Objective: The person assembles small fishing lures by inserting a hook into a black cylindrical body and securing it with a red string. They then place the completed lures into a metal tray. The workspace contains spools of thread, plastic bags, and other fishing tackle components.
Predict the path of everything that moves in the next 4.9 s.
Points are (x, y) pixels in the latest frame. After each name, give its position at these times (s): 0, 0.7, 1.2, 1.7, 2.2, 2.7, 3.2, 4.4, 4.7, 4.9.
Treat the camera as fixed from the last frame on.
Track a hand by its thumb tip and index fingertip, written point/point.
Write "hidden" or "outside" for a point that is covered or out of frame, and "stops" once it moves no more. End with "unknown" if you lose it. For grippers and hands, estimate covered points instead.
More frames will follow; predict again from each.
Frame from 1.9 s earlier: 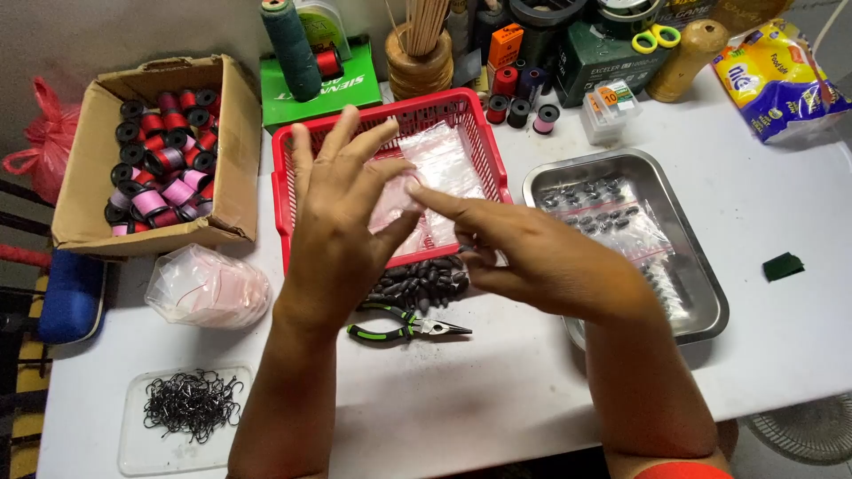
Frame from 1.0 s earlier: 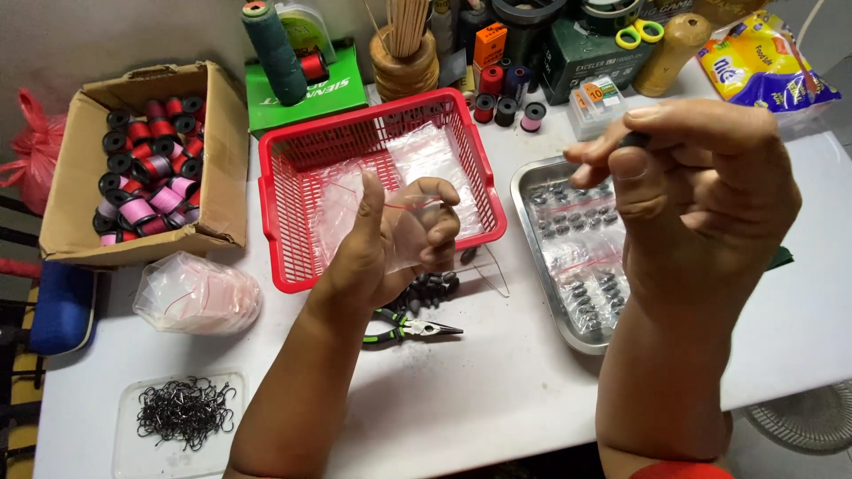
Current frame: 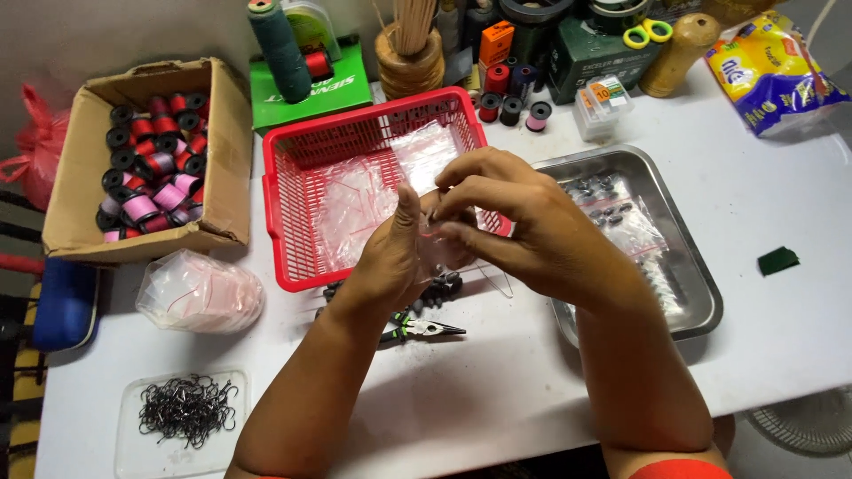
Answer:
small clear zip bag with red seal: (437, 246) (470, 193) (465, 200) (468, 206) (429, 173) (427, 192) (422, 177) (417, 174) stops
dark oval fishing sinker: (433, 220) hidden hidden hidden (429, 193) (424, 190) (422, 186) (419, 189) stops
left hand: (404, 184)/(456, 232) (474, 231)/(481, 226) (488, 229)/(484, 229) (473, 229)/(475, 200) (425, 180)/(425, 174) (410, 182)/(412, 166) (410, 180)/(410, 168) (399, 174)/(406, 171) stops
right hand: (441, 234)/(434, 222) (499, 180)/(498, 180) (489, 192)/(489, 191) (488, 195)/(488, 195) (444, 187)/(438, 180) (439, 182)/(427, 169) (437, 171)/(429, 172) stops

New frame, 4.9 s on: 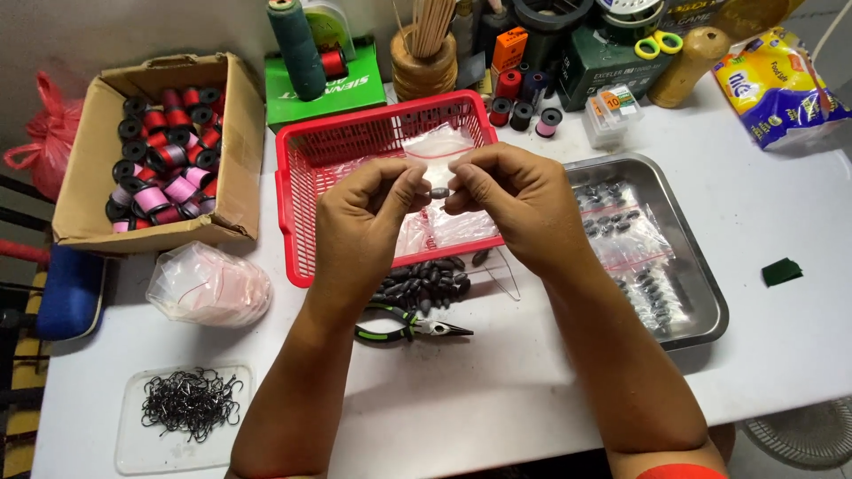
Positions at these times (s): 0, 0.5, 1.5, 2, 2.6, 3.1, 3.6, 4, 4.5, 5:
left hand: (421, 169)/(428, 170) (421, 171)/(428, 170) (422, 167)/(429, 174) (417, 165)/(427, 167) (419, 168)/(428, 167) (415, 167)/(428, 166) (422, 173)/(432, 172) (433, 190)/(429, 173) (420, 168)/(430, 170) (423, 166)/(433, 168)
right hand: (460, 165)/(450, 172) (460, 167)/(450, 171) (461, 167)/(450, 169) (455, 165)/(444, 169) (450, 179)/(447, 175) (458, 165)/(447, 174) (452, 174)/(444, 173) (443, 190)/(439, 179) (450, 173)/(442, 173) (448, 172)/(440, 172)

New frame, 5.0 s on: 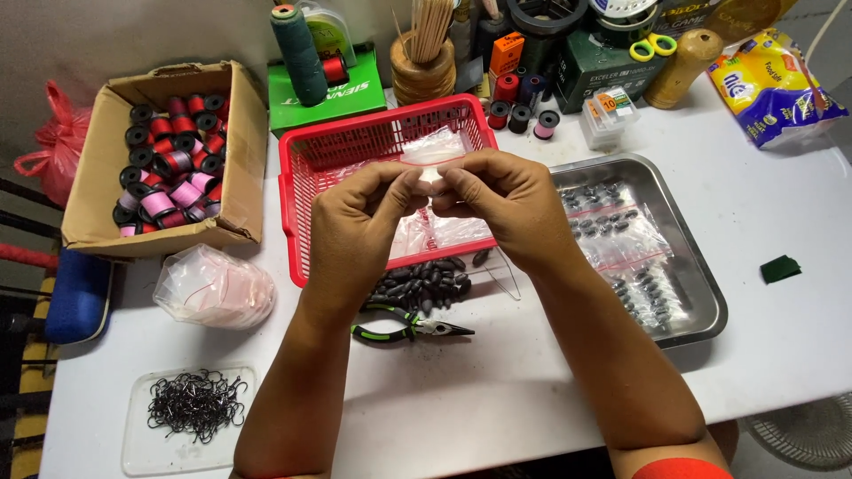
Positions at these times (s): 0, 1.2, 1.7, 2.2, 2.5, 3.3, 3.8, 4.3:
small clear zip bag with red seal: (430, 178) (432, 183) (431, 181) (429, 179) (435, 181) (447, 196) (445, 197) (455, 199)
left hand: (422, 165)/(431, 167) (416, 170)/(426, 173) (410, 162)/(424, 165) (413, 166)/(426, 169) (437, 191)/(433, 172) (440, 186)/(446, 187) (443, 189)/(439, 178) (444, 189)/(444, 187)
right hand: (447, 171)/(439, 172) (453, 172)/(445, 172) (456, 167)/(443, 167) (446, 179)/(443, 170) (450, 173)/(447, 171) (442, 182)/(445, 176) (437, 186)/(434, 178) (444, 186)/(441, 178)

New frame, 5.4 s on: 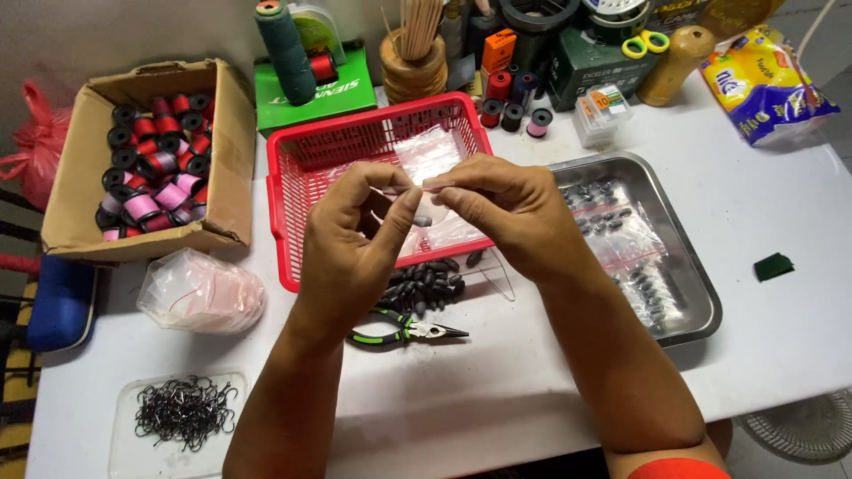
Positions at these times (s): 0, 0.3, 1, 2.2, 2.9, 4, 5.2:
small clear zip bag with red seal: (422, 206) (425, 205) (423, 210) (434, 198) (436, 183) (440, 184) (465, 202)
dark oval fishing sinker: (422, 221) (425, 220) (429, 222) (447, 215) (440, 199) (446, 208) (457, 222)
left hand: (422, 193)/(419, 193) (420, 192)/(415, 191) (437, 205)/(424, 202) (448, 224)/(443, 200) (429, 200)/(429, 194) (433, 204)/(435, 200) (461, 226)/(457, 218)
right hand: (439, 192)/(426, 181) (441, 192)/(427, 178) (446, 200)/(443, 196) (444, 194)/(437, 189) (457, 196)/(449, 196) (459, 186)/(447, 180) (474, 222)/(468, 185)

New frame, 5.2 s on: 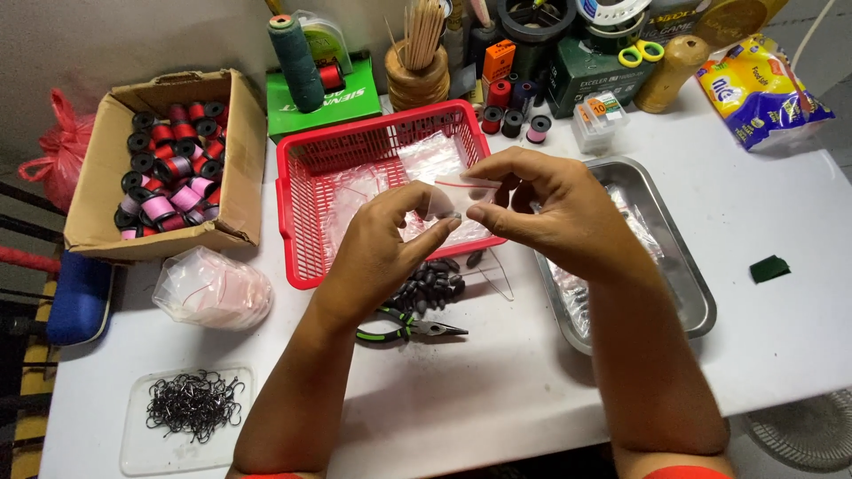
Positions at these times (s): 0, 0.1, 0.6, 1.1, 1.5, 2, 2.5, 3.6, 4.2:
small clear zip bag with red seal: (462, 198) (470, 206) (472, 219) (613, 216) (642, 216) (630, 209) (633, 223) (631, 222) (627, 227)
dark oval fishing sinker: (454, 217) (462, 220) hidden hidden hidden hidden (632, 212) (629, 212) (624, 216)
left hand: (458, 222)/(455, 214) (467, 224)/(461, 213) (480, 240)/(476, 225) (506, 282)/(500, 262) (520, 369)/(513, 351) (503, 383)/(499, 376) (498, 381)/(494, 372) stops
right hand: (470, 217)/(464, 182) (473, 215)/(462, 183) (483, 230)/(467, 231) (612, 220)/(646, 230) (645, 221)/(635, 220) (644, 203)/(654, 216) (650, 239)/(642, 228) (649, 243)/(639, 231) (658, 250)/(644, 217)

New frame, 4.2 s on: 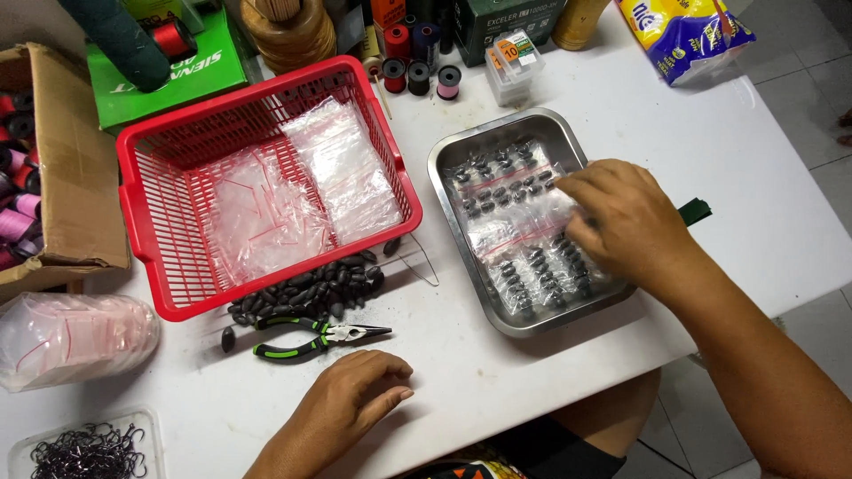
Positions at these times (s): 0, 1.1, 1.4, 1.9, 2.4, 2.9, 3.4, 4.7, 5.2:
dark oval fishing sinker: (228, 339) (228, 339) (228, 339) (228, 339) (228, 339) (213, 346) hidden (348, 300) (348, 300)
dark oval fishing sinker: hidden hidden hidden hidden hidden hidden hidden (226, 317) (274, 334)
left hand: (410, 393)/(407, 379) (385, 390)/(384, 384) (290, 402)/(298, 401) (160, 447)/(163, 440) (205, 369)/(196, 357) (215, 357)/(207, 345) (363, 286)/(369, 280) (225, 340)/(223, 337) (275, 342)/(273, 326)
right hand: (573, 218)/(558, 183) (405, 289)/(410, 193) (327, 276)/(324, 251) (365, 249)/(356, 241) (366, 259)/(357, 251) (397, 247)/(383, 237) (407, 244)/(397, 237) (396, 250)/(380, 242) (400, 251)/(387, 242)

